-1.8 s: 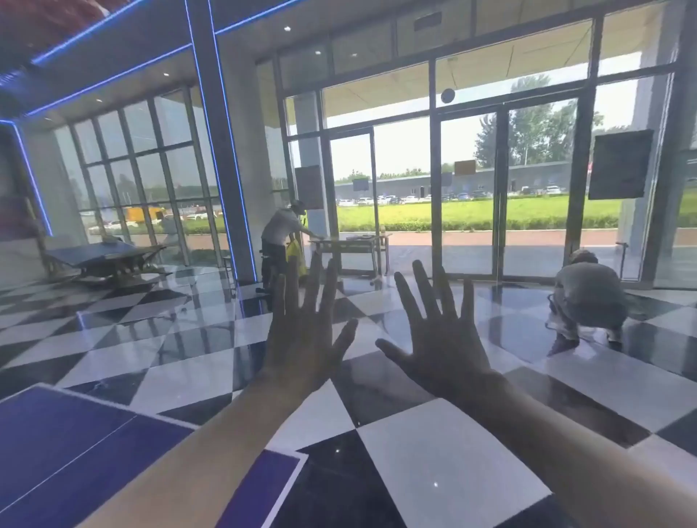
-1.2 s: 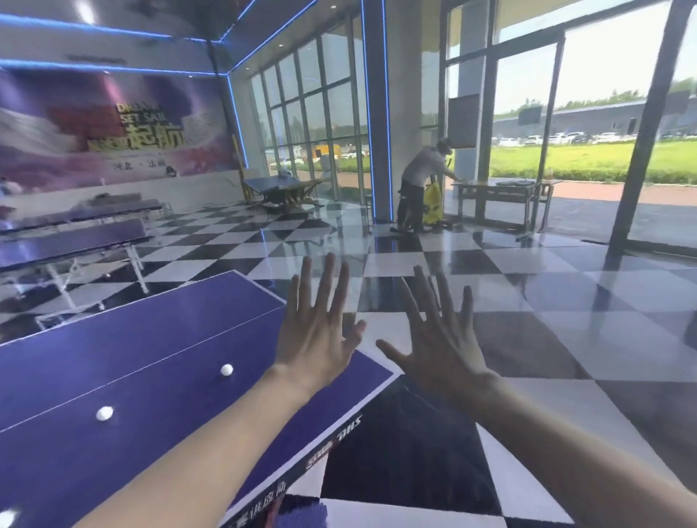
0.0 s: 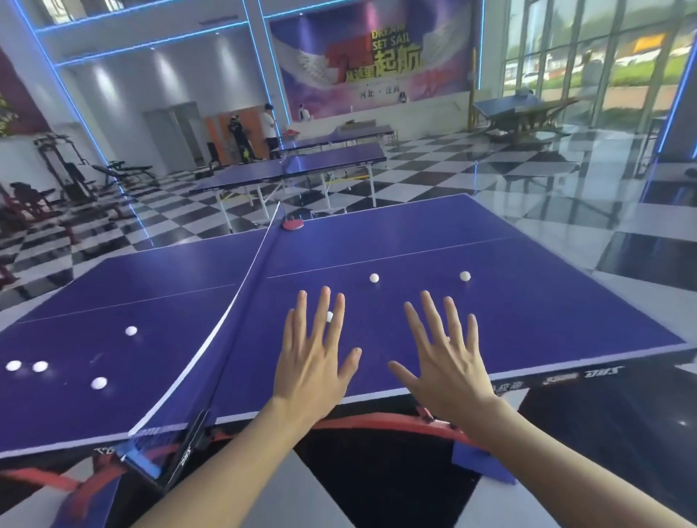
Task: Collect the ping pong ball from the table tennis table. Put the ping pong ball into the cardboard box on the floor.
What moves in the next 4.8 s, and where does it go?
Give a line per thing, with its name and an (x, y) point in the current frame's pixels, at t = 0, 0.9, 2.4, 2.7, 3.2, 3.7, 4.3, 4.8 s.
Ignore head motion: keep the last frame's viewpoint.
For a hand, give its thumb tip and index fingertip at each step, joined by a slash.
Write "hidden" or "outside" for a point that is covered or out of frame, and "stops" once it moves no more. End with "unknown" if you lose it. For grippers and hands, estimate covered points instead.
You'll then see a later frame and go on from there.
white ping pong ball: hidden (446, 323) (369, 303) (363, 300) (321, 292) (182, 384) outside outside
white ping pong ball: (329, 317) (329, 317) hidden hidden (285, 292) (134, 405) outside outside
left hand: (358, 347)/(335, 296) (402, 313)/(389, 284) (326, 318)/(335, 308) (322, 317)/(328, 306) (285, 308)/(280, 297) (142, 427)/(123, 423) outside outside
right hand: (389, 362)/(412, 303) (422, 341)/(430, 315) (380, 324)/(373, 313) (373, 313)/(367, 308) (324, 302)/(318, 296) (188, 411)/(179, 402) outside outside

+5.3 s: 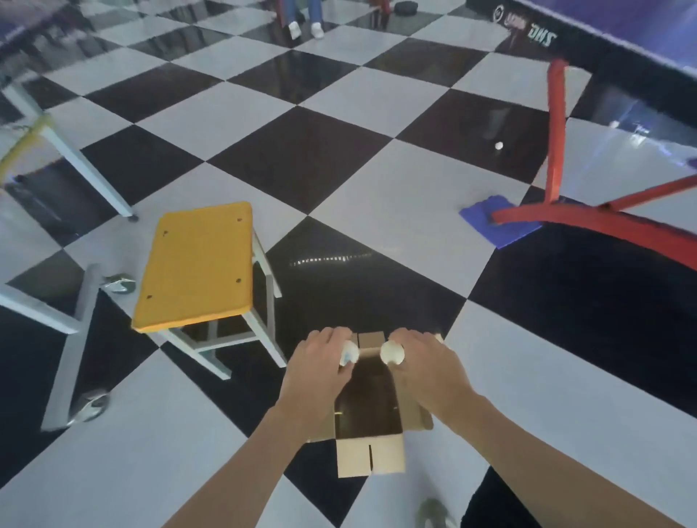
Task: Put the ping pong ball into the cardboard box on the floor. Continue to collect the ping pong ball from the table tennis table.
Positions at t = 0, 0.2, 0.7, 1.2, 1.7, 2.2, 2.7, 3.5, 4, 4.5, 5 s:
white ping pong ball: (392, 353) (373, 377) (344, 383) (362, 389) (362, 389) hidden hidden hidden hidden hidden hidden
white ping pong ball: (348, 354) (344, 376) (328, 383) (326, 392) (326, 392) hidden hidden hidden hidden hidden hidden
left hand: (352, 358)/(349, 330) (351, 369)/(344, 347) (339, 372)/(330, 341) (333, 353)/(326, 308) outside unknown
right hand: (386, 361)/(388, 341) (377, 370)/(378, 354) (358, 370)/(360, 355) (364, 353)/(364, 331) (401, 100)/(441, 19) unknown

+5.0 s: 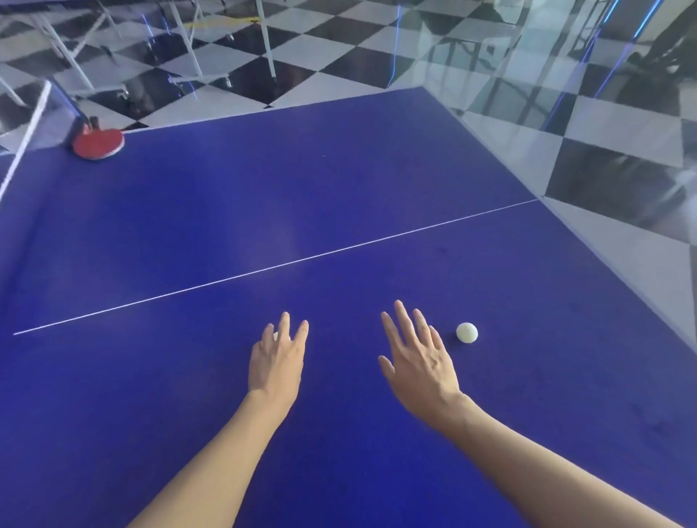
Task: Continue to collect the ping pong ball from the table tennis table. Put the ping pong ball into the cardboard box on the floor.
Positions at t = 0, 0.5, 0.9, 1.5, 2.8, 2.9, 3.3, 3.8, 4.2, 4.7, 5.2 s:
white ping pong ball: (277, 336) (313, 327) (343, 320) (292, 350) hidden hidden hidden hidden hidden outside outside
white ping pong ball: (466, 333) (466, 333) (466, 331) (396, 332) hidden hidden hidden hidden hidden outside outside
left hand: (290, 360)/(300, 315) (282, 359)/(295, 323) (342, 326)/(341, 305) (291, 362)/(283, 337) unknown
right hand: (381, 355)/(389, 310) (407, 347)/(405, 309) (468, 360)/(453, 324) (417, 371)/(395, 344) unknown

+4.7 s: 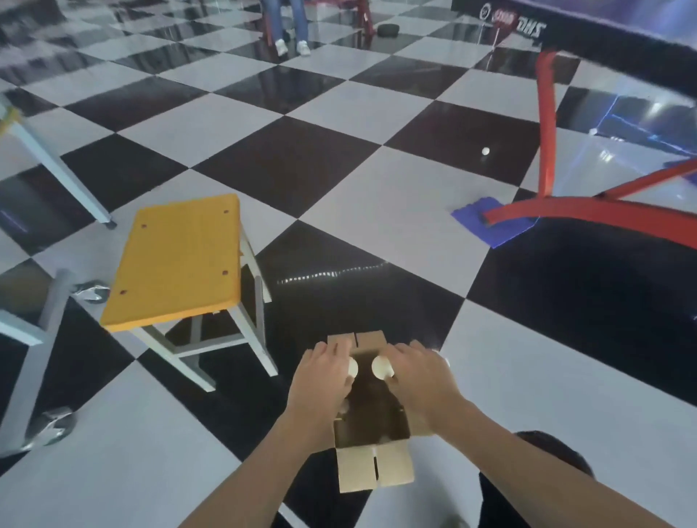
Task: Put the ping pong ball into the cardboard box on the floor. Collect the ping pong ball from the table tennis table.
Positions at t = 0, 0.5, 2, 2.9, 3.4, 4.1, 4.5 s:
white ping pong ball: (351, 368) (352, 429) hidden hidden hidden hidden hidden
white ping pong ball: (382, 367) (373, 424) hidden hidden hidden hidden hidden
left hand: (355, 370)/(351, 344) (358, 412)/(355, 372) unknown
right hand: (382, 371)/(379, 353) (371, 409)/(371, 390) unknown

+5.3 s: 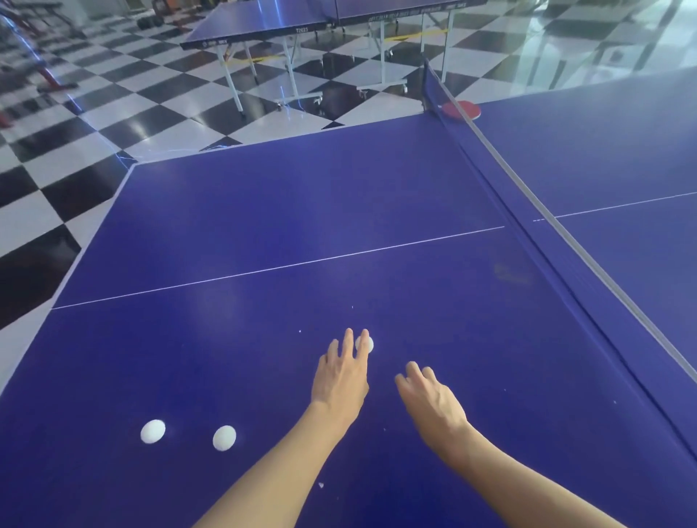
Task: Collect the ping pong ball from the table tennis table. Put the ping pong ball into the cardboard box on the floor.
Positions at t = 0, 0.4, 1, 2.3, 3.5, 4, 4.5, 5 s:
white ping pong ball: hidden hidden (393, 338) outside hidden hidden outside outside
white ping pong ball: (365, 345) (367, 345) (356, 344) outside hidden hidden hidden outside
left hand: (358, 371)/(361, 325) (353, 363)/(362, 328) (352, 344)/(350, 324) outside unknown
right hand: (429, 415)/(409, 396) (412, 374)/(400, 356) (402, 358)/(388, 343) outside unknown

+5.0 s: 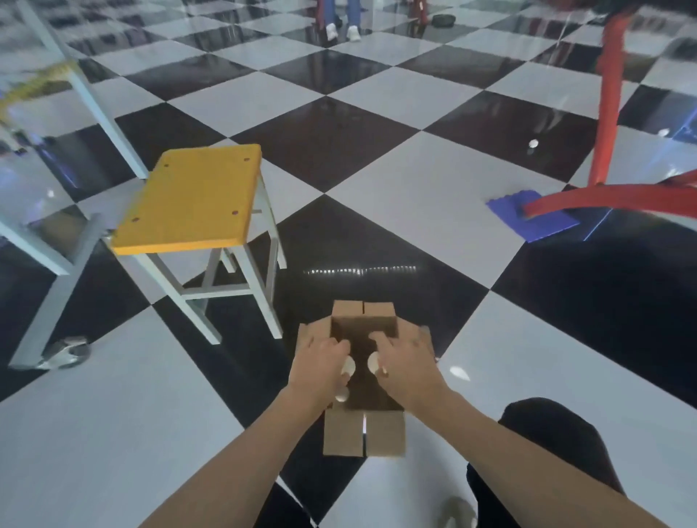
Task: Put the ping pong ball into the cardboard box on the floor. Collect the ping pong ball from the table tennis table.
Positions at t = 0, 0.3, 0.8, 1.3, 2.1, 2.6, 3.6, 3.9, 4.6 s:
white ping pong ball: (376, 363) (370, 385) hidden hidden hidden hidden hidden hidden hidden
white ping pong ball: (346, 366) (347, 385) hidden hidden hidden hidden hidden hidden hidden
left hand: (349, 368)/(350, 356) (349, 382)/(350, 362) (362, 313)/(343, 259) unknown
right hand: (372, 365)/(369, 337) (365, 383)/(360, 358) (381, 336)/(391, 294) outside outside outside outside outside outside

